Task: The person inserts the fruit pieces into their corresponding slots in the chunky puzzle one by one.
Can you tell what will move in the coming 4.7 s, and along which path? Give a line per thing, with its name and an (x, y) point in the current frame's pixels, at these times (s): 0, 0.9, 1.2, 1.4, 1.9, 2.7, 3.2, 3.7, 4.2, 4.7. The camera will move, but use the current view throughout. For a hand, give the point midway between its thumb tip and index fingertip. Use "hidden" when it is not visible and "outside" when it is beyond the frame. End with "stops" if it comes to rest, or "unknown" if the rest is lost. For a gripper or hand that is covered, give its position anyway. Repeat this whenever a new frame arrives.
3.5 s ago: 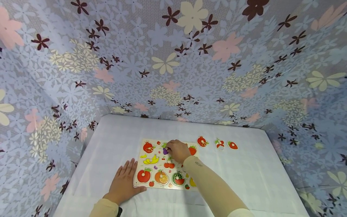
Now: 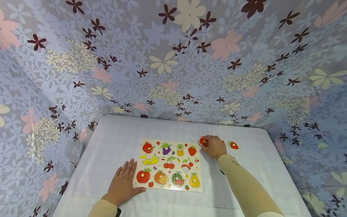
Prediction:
red pomegranate puzzle piece: (204, 142) (170, 142) (159, 143) (154, 144) (148, 147) stops
right hand: (207, 143) (173, 144) (163, 146) (158, 147) (152, 148) (151, 148) (152, 148) (152, 148) (152, 147) (170, 143)

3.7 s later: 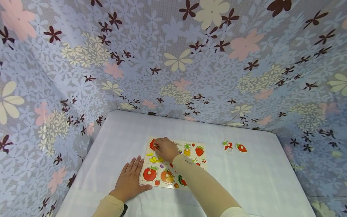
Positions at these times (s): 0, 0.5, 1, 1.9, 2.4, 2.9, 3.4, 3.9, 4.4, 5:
red strawberry puzzle piece: (241, 148) (241, 148) (241, 148) (241, 148) (241, 148) (243, 148) (242, 149) (239, 149) (232, 149) (212, 150)
right hand: (159, 146) (159, 146) (178, 142) (235, 149) (242, 148) (245, 148) (246, 149) (244, 148) (237, 148) (215, 149)

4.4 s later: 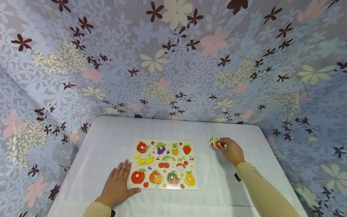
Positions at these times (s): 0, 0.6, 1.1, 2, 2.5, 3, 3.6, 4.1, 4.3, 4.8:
red strawberry puzzle piece: (218, 144) (198, 147) (188, 149) stops
right hand: (222, 143) (201, 146) (192, 148) (192, 149) (192, 149) (192, 149) (191, 149) (191, 148) (190, 148) (195, 147)

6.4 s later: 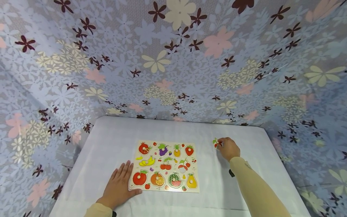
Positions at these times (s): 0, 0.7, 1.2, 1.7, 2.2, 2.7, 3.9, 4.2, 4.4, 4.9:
red and white lychee puzzle piece: (217, 143) (217, 144) (217, 144) (218, 145) (217, 147) (213, 150) (190, 165) (186, 166) stops
right hand: (221, 143) (221, 143) (222, 143) (222, 145) (222, 146) (218, 149) (195, 163) (191, 164) stops

